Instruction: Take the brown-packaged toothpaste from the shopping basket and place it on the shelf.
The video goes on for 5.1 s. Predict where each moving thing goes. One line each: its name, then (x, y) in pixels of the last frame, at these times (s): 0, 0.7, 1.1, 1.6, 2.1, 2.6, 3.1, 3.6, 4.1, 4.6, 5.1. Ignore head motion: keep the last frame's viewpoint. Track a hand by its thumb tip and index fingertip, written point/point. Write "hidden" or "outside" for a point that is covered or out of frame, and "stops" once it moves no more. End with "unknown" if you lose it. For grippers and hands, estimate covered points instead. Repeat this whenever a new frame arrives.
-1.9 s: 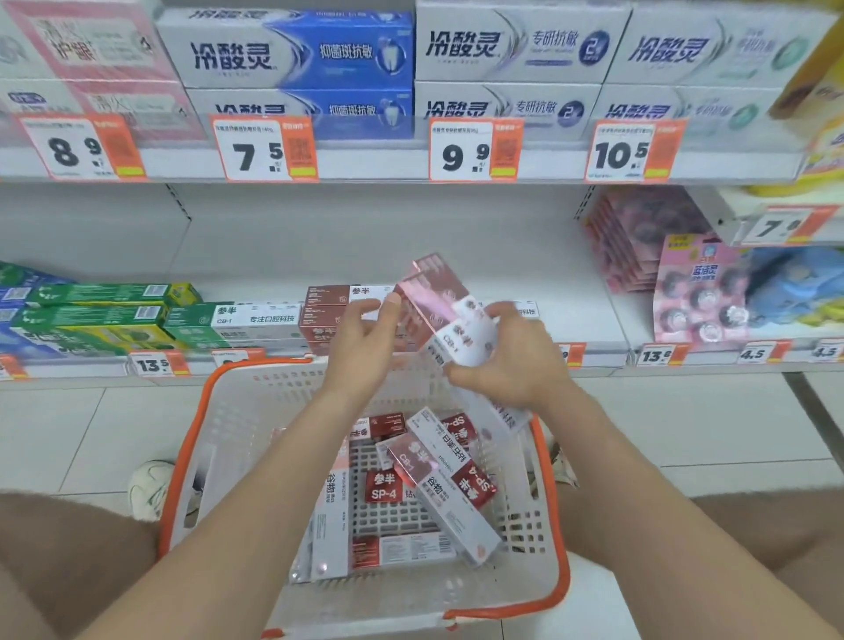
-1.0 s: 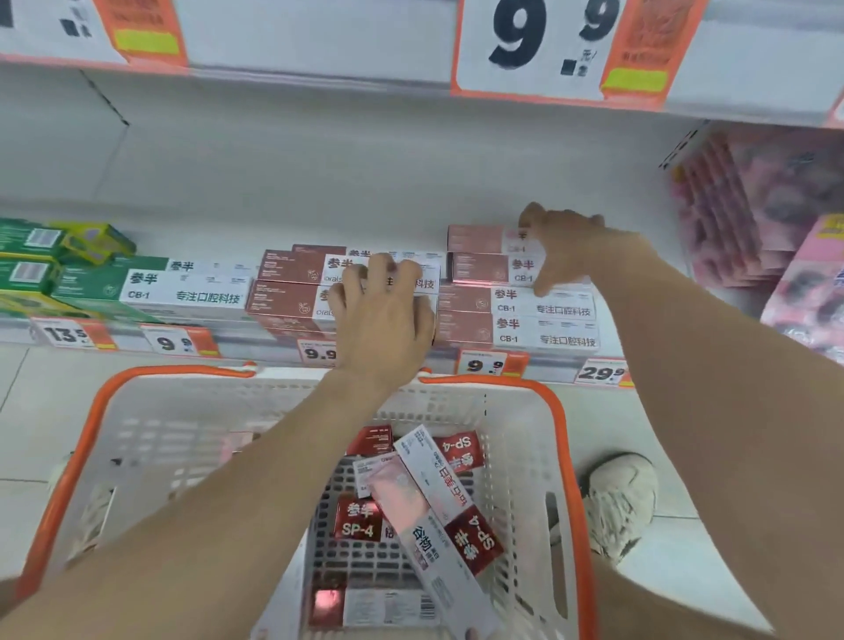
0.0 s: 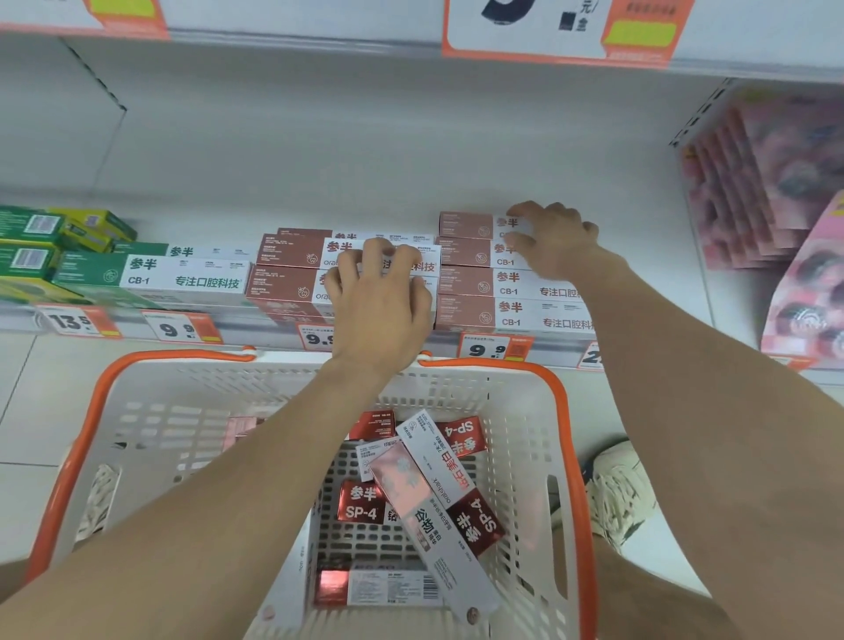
brown and white CB-1 toothpaste box: (512, 226) (517, 223) (511, 195) (538, 270) (528, 236) stops
brown and white CB-1 toothpaste box: (433, 530) (433, 530) (433, 530) (433, 530) (433, 530) (433, 530) (420, 520) (409, 510) (400, 534) (426, 468) (514, 343)
brown and white CB-1 toothpaste box: (293, 567) (293, 567) (293, 567) (293, 567) (293, 567) (293, 567) (296, 537) (337, 537) (309, 541) (344, 520) (536, 314)
left hand: (411, 282)/(411, 265) (408, 281)/(410, 265) (408, 284)/(410, 266) (415, 318)/(412, 289) (415, 319)/(413, 286) (326, 472)/(323, 462) (314, 518)/(277, 499) (341, 551)/(342, 532) (326, 526)/(316, 512) (376, 522)/(346, 477) (449, 396)/(432, 334)
right hand: (510, 233)/(514, 213) (507, 222)/(503, 206) (513, 183)/(496, 172) (517, 288)/(516, 239) (516, 264)/(520, 205) (439, 486)/(434, 461) (418, 583)/(473, 466) (422, 576)/(442, 487) (383, 562)/(417, 511) (408, 483)/(397, 441) (498, 394)/(544, 269)

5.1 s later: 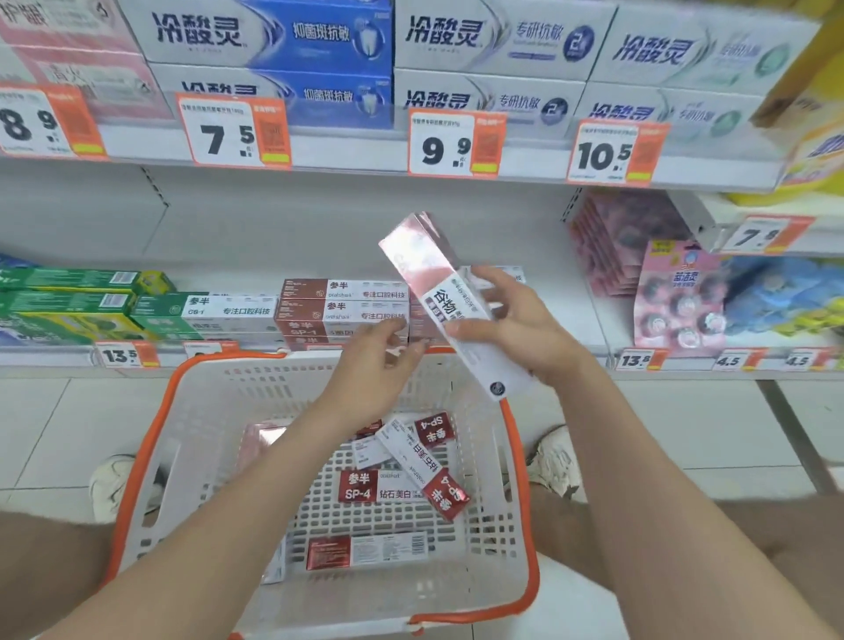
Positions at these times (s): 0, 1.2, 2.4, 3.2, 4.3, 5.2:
brown and white CB-1 toothpaste box: (452, 310) (472, 313) stops
brown and white CB-1 toothpaste box: (272, 438) (272, 438) (272, 438) (272, 438) (275, 498) (319, 456)
brown and white CB-1 toothpaste box: (251, 446) (251, 446) (251, 446) (251, 446) (250, 493) (292, 466)
red and white SP-4 toothpaste box: (422, 468) (422, 468) (422, 468) (422, 468) (412, 460) (390, 518)
left hand: (420, 341)/(408, 316) (426, 324)/(418, 293) (420, 328)/(416, 307) (421, 319)/(422, 294) (274, 488)/(245, 484) (325, 465)/(307, 459)
right hand: (444, 327)/(464, 271) (524, 337)/(512, 315) (522, 344)/(522, 344) (537, 306)/(513, 307) (431, 498)/(433, 438) (340, 494)/(343, 437)

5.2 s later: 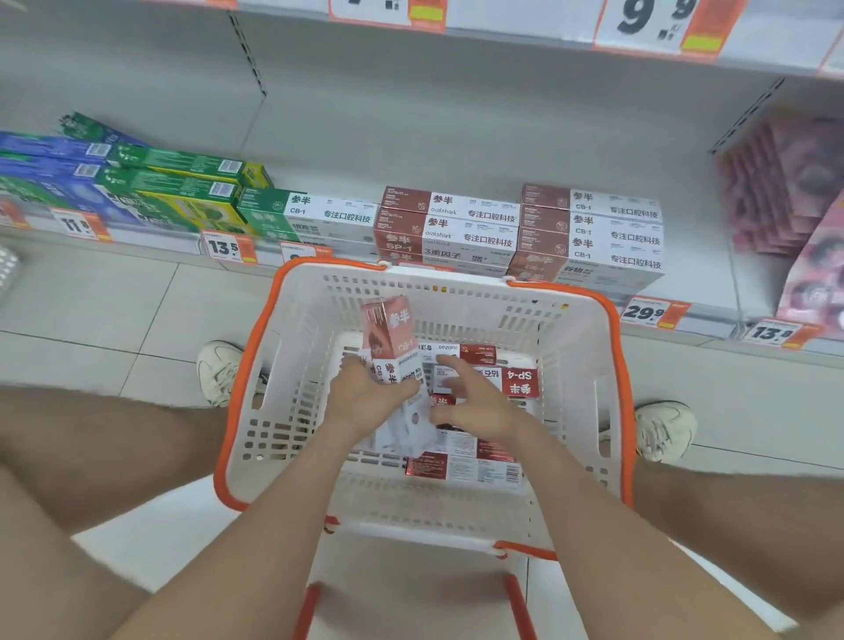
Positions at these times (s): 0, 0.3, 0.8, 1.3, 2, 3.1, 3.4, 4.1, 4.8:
brown and white CB-1 toothpaste box: (402, 373) (455, 372) (540, 317) (526, 307) (560, 314) (595, 198) (601, 202) stops
brown and white CB-1 toothpaste box: (378, 379) (420, 378) (457, 318) (478, 299) (522, 310) (598, 227) (611, 234) (599, 229) (599, 233)
left hand: (417, 384)/(398, 375) (430, 399)/(423, 372) (453, 350)/(443, 323) (504, 314)/(467, 293) (555, 341)/(524, 297) (573, 213)/(539, 185) (561, 211)/(538, 178) (545, 212)/(540, 216) (545, 214)/(543, 216)
right hand: (429, 414)/(433, 359) (448, 401)/(439, 359) (534, 304)/(503, 310) (529, 297)/(521, 287) (555, 277)/(543, 278) (591, 258)/(601, 180) (710, 223)/(719, 191) (672, 248)/(662, 219) (677, 243)/(664, 217)

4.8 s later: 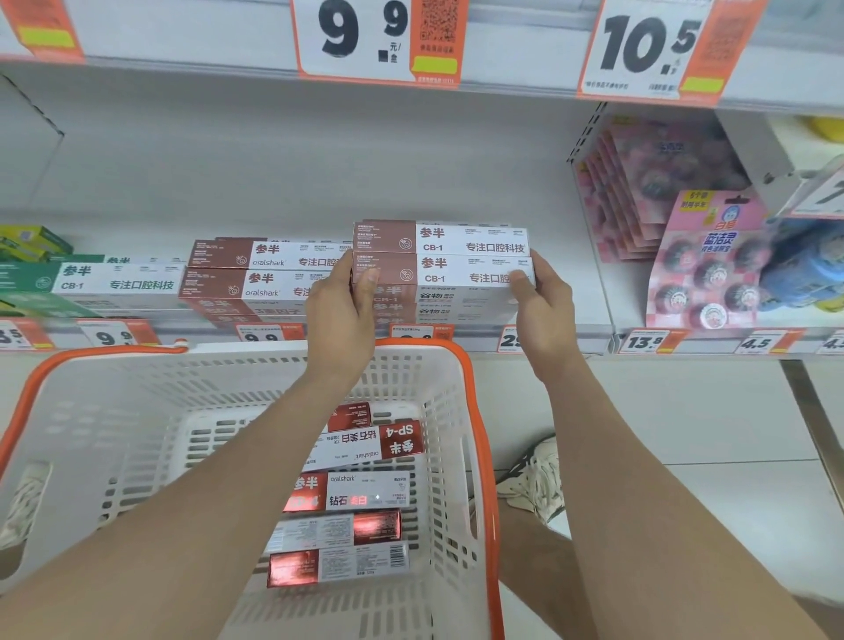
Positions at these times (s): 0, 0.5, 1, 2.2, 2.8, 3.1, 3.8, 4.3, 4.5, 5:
brown and white CB-1 toothpaste box: (442, 271) (442, 269) (444, 268) (444, 268) (444, 268) (444, 268) (426, 264) (442, 269) stops
left hand: (366, 262)/(372, 261) (351, 280)/(365, 285) (335, 311)/(346, 300) (338, 311)/(340, 279) (336, 314)/(351, 288) (336, 315)/(357, 300) (236, 317)/(228, 288) (319, 300)/(355, 277) (332, 301)/(369, 277) (336, 304)/(372, 273)
right hand: (519, 275)/(504, 248) (530, 326)/(502, 298) (523, 326)/(537, 304) (506, 320)/(512, 312) (513, 324)/(513, 327) (510, 321)/(508, 319) (433, 266)/(439, 233) (526, 283)/(536, 271) (532, 285)/(522, 311) (529, 281)/(524, 314)

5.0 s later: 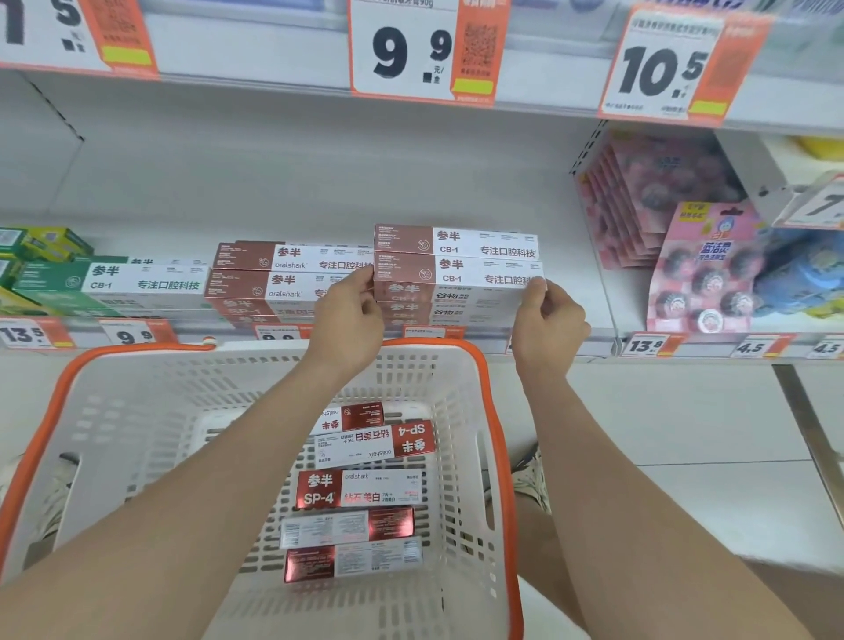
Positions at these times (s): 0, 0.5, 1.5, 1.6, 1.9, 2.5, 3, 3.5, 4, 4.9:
red and white SP-4 toothpaste box: (347, 527) (347, 527) (347, 527) (347, 527) (347, 527) (347, 527) (347, 527) (347, 527) (347, 527) (451, 540)
red and white SP-4 toothpaste box: (352, 558) (352, 558) (352, 558) (352, 558) (352, 558) (352, 558) (352, 558) (352, 558) (352, 558) (446, 576)
left hand: (358, 305)/(392, 276) (361, 305)/(394, 273) (313, 287)/(320, 266) (278, 298)/(286, 278) (222, 319)/(240, 269) (218, 331)/(230, 273) (218, 311)/(217, 271) (327, 462)/(324, 443) (367, 561)/(380, 528) (400, 596)/(399, 575)
right hand: (542, 284)/(537, 316) (544, 282)/(532, 310) (464, 251)/(452, 236) (404, 260)/(390, 253) (326, 286)/(319, 256) (353, 290)/(331, 251) (317, 310)/(308, 236) (404, 439)/(399, 431) (476, 490)/(455, 488) (479, 602)/(469, 539)

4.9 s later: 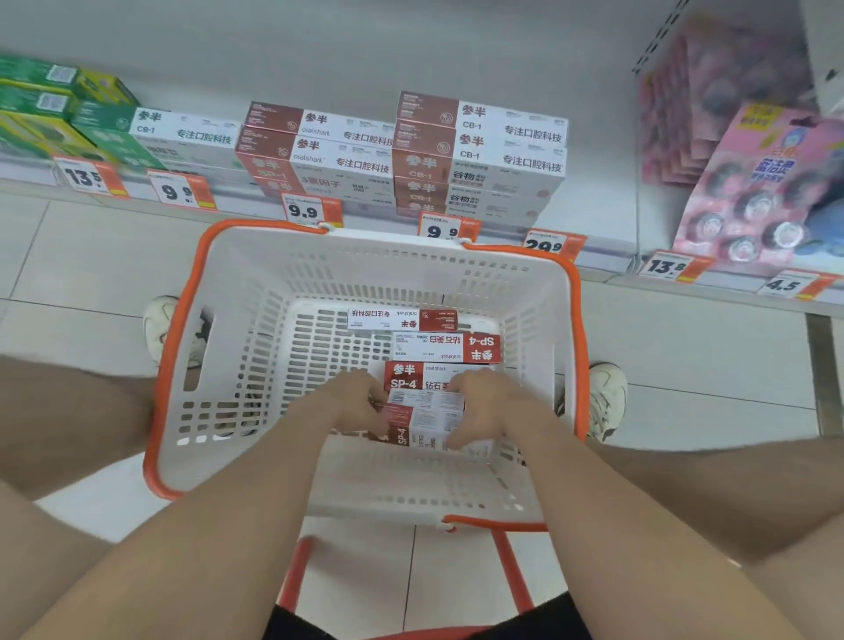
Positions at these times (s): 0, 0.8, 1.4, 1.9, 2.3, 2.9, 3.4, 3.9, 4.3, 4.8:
red and white SP-4 toothpaste box: (435, 404) (512, 275) (541, 280) (520, 260) (488, 271) (590, 283) (628, 213) (589, 219) (598, 220) (598, 220)
red and white SP-4 toothpaste box: (426, 429) (402, 293) (409, 283) (421, 275) (450, 267) (604, 243) (640, 183) (593, 196) (600, 197) (600, 197)
left hand: (384, 434)/(387, 421) (360, 248)/(365, 223) (327, 234)/(344, 280) (362, 242)/(375, 280) (384, 251)/(388, 287) (592, 218)/(580, 219) (528, 228)/(513, 254) (534, 233)/(497, 261) (525, 234)/(512, 241) (398, 338)/(385, 375)
right hand: (449, 448)/(451, 405) (535, 268)/(511, 281) (551, 237)/(537, 252) (532, 262)/(576, 233) (511, 271)/(568, 239) (601, 321)/(596, 239) (639, 239)/(648, 176) (578, 257)/(593, 187) (592, 233)/(568, 228) (489, 351)/(471, 334)

